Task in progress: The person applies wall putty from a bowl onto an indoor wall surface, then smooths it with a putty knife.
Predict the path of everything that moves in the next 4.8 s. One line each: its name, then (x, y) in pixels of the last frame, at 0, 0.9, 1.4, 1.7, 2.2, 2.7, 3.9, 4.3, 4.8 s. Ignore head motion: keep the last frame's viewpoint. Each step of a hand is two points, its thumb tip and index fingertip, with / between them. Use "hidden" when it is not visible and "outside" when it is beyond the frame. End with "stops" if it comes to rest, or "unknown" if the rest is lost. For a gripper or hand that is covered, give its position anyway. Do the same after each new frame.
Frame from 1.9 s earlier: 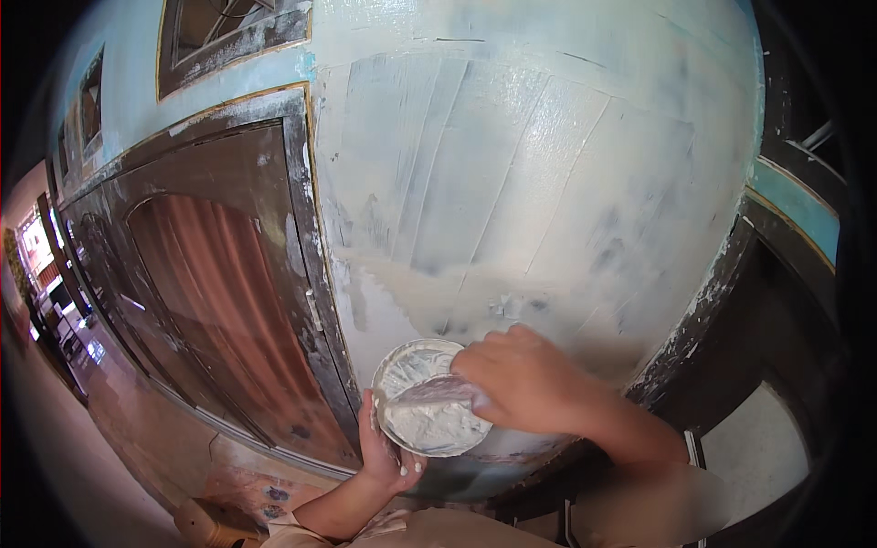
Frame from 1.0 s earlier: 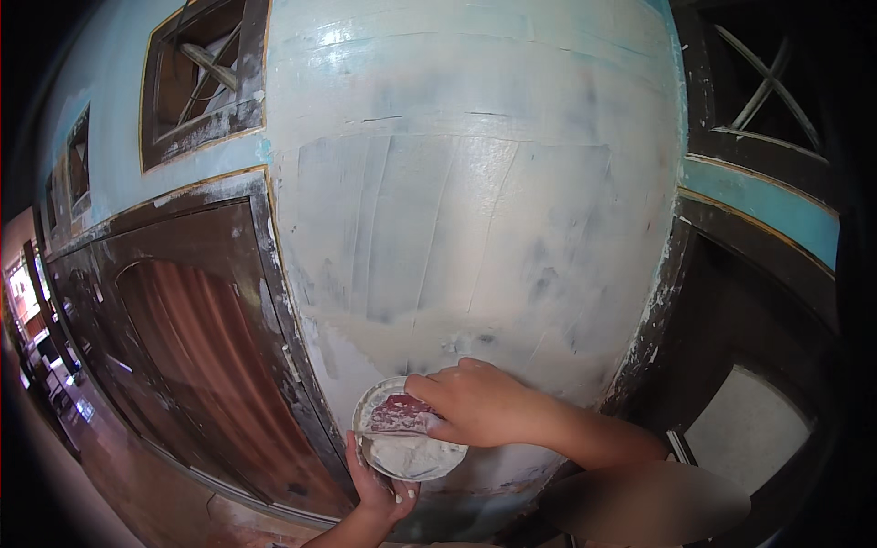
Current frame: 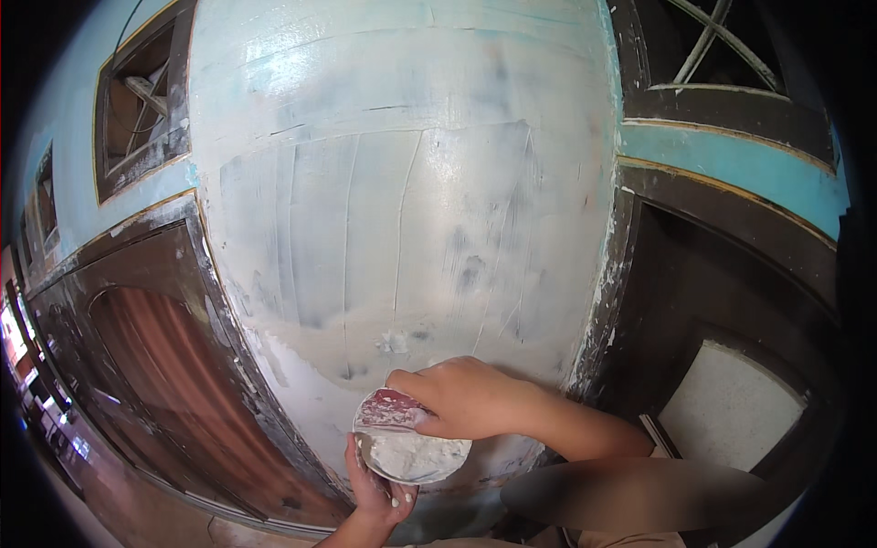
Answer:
round bowl of putty: (412, 438) (423, 441) (412, 468) (399, 470) (332, 472) (275, 470) (280, 471) (297, 470) (297, 483)
red putty scraper: (391, 414) (451, 402) (403, 453) (391, 453) (382, 432) (358, 448) (370, 456) (349, 447) (310, 471)
left hand: (344, 434)/(389, 412) (363, 439)/(406, 426) (363, 468)/(397, 456) (351, 472)/(385, 460) (288, 477)/(315, 459) (234, 472)/(255, 457) (238, 472)/(263, 459) (255, 469)/(280, 456) (259, 480)/(282, 466)
right hand: (423, 418)/(404, 388) (465, 410)/(471, 393) (424, 464)/(408, 438) (410, 465)/(400, 442) (386, 444)/(387, 427) (360, 457)/(359, 454) (372, 464)/(374, 463) (362, 459)/(359, 446) (334, 470)/(324, 446)

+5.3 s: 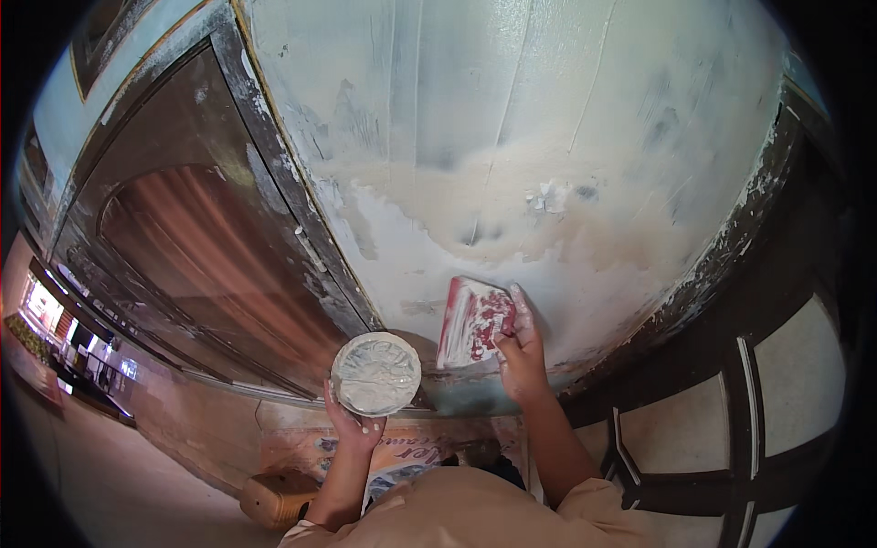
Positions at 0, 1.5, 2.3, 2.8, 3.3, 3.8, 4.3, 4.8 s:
round bowl of putty: (375, 374) (356, 369) (363, 380) (384, 384) (465, 379) (502, 389) (525, 370) (521, 376)
red putty scraper: (474, 322) (443, 351) (456, 348) (469, 351) (507, 357) (516, 361) (591, 339) (612, 324)
left hand: (325, 379)/(356, 357) (308, 372)/(337, 352) (317, 383)/(345, 362) (334, 387)/(365, 365) (410, 374)/(447, 361) (455, 373)/(491, 362) (477, 365)/(509, 352) (477, 366)/(506, 356)
right hand: (493, 338)/(503, 295) (446, 365)/(450, 354) (463, 362)/(461, 360) (479, 367)/(480, 360) (524, 367)/(536, 356) (530, 373)/(531, 354) (604, 348)/(599, 329) (612, 334)/(614, 328)

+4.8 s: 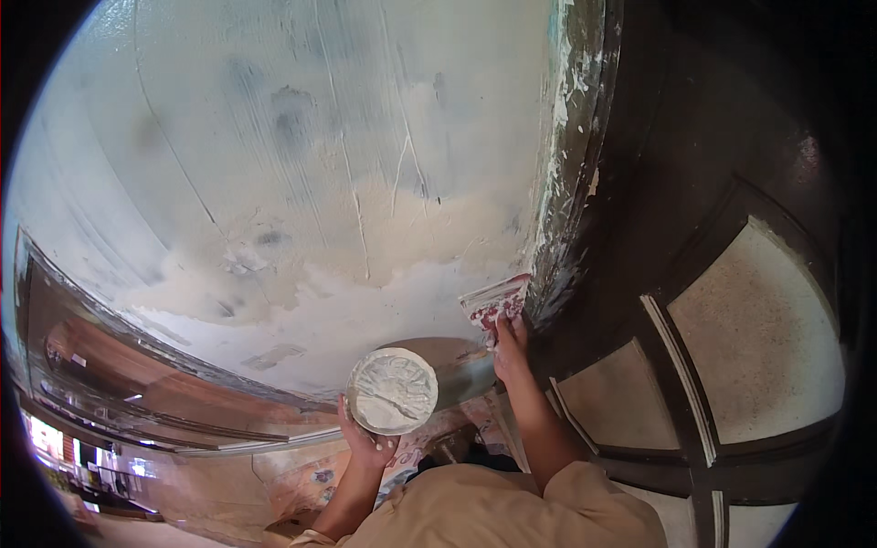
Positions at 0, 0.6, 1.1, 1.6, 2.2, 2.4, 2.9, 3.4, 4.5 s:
round bowl of putty: (392, 392) (387, 391) (384, 396) (373, 405) (348, 407) (337, 413) (332, 415) (326, 413) (316, 410)
red putty scraper: (496, 303) (488, 323) (486, 333) (460, 327) (382, 368) (337, 397) (327, 410) (322, 405) (337, 387)
left hand: (340, 396)/(372, 376) (334, 395)/(367, 376) (331, 403)/(363, 381) (323, 414)/(351, 392) (296, 412)/(331, 392) (286, 415)/(322, 397) (287, 410)/(324, 395) (282, 407)/(318, 391) (270, 411)/(298, 391)
right hand: (499, 314)/(500, 305) (489, 332)/(490, 330) (489, 346)/(491, 336) (464, 334)/(462, 329) (407, 381)/(404, 363) (366, 404)/(356, 393) (346, 423)/(323, 415) (354, 427)/(333, 419) (366, 354)/(353, 334)

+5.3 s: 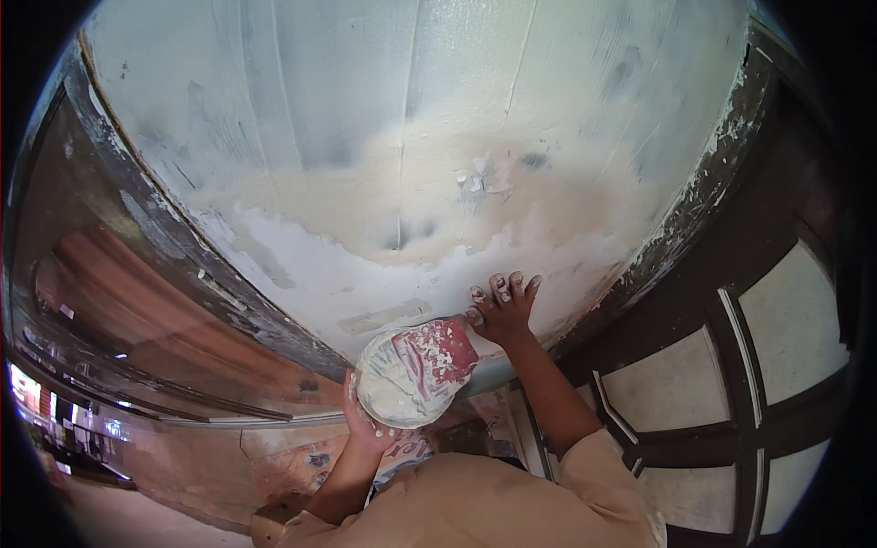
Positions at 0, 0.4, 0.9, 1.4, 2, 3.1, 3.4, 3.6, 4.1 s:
round bowl of putty: (404, 379) (412, 381) (419, 384) (429, 387) (436, 390) (435, 393) (437, 392) (438, 391) (433, 398)
red putty scraper: (437, 356) (446, 360) (451, 365) (462, 375) (468, 377) (467, 377) (468, 374) (468, 372) (462, 383)
left hand: (348, 371)/(388, 353) (355, 372)/(397, 354) (363, 374)/(407, 360) (378, 374)/(419, 365) (389, 375)/(426, 368) (386, 381)/(424, 370) unknown

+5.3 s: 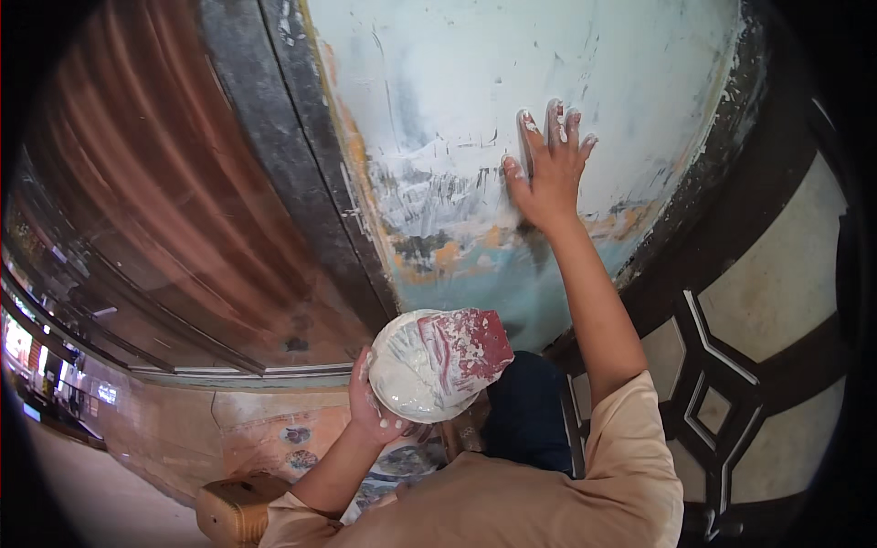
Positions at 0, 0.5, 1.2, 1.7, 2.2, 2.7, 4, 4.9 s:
round bowl of putty: (423, 367) (438, 390) (443, 379) (442, 387) (445, 384) (459, 372) (486, 318) (474, 307)
red putty scraper: (466, 349) (481, 377) (484, 367) (482, 374) (486, 371) (499, 358) (521, 287) (481, 289)
left hand: (362, 350)/(412, 337) (380, 369)/(426, 358) (386, 359)/(431, 349) (388, 368)/(431, 358) (388, 366)/(433, 356) (401, 355)/(447, 344) (428, 313)/(466, 287) (411, 279)/(460, 266)
right hand: (510, 159)/(520, 117) (508, 174)/(518, 140) (512, 179)/(522, 143) (512, 177)/(520, 142) (509, 177)/(517, 142) (507, 179)/(514, 144) (569, 299)/(546, 287) (503, 297)/(484, 267)

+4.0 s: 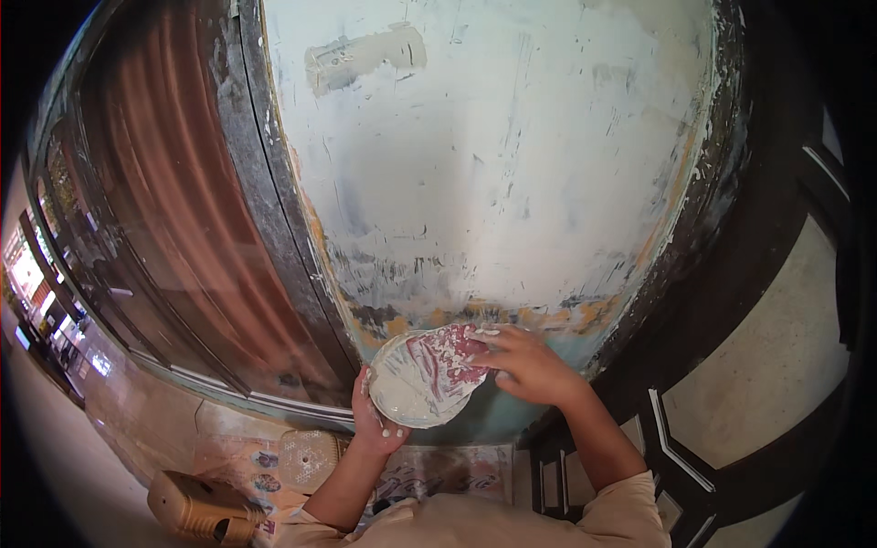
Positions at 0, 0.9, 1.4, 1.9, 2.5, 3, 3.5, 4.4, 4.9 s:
round bowl of putty: (418, 381) (403, 368) (443, 361) (448, 359) (442, 361) (435, 361) (434, 361) (374, 363) (337, 376)
red putty scraper: (452, 359) (389, 352) (465, 308) (444, 337) (442, 331) (432, 329) (430, 327) (438, 325) (426, 310)
left hand: (366, 365)/(406, 350) (354, 334)/(399, 331) (384, 339)/(431, 329) (393, 342)/(434, 329) (389, 347)/(426, 334) (384, 348)/(420, 335) (381, 349)/(417, 336) (323, 360)/(356, 343) (293, 370)/(321, 356)
right hand: (500, 377)/(475, 363) (408, 362)/(395, 334) (481, 309)/(477, 287) (456, 337)/(455, 315) (450, 321)/(451, 302) (437, 328)/(440, 306) (438, 321)/(436, 296) (454, 332)/(460, 309) (423, 337)/(421, 326)

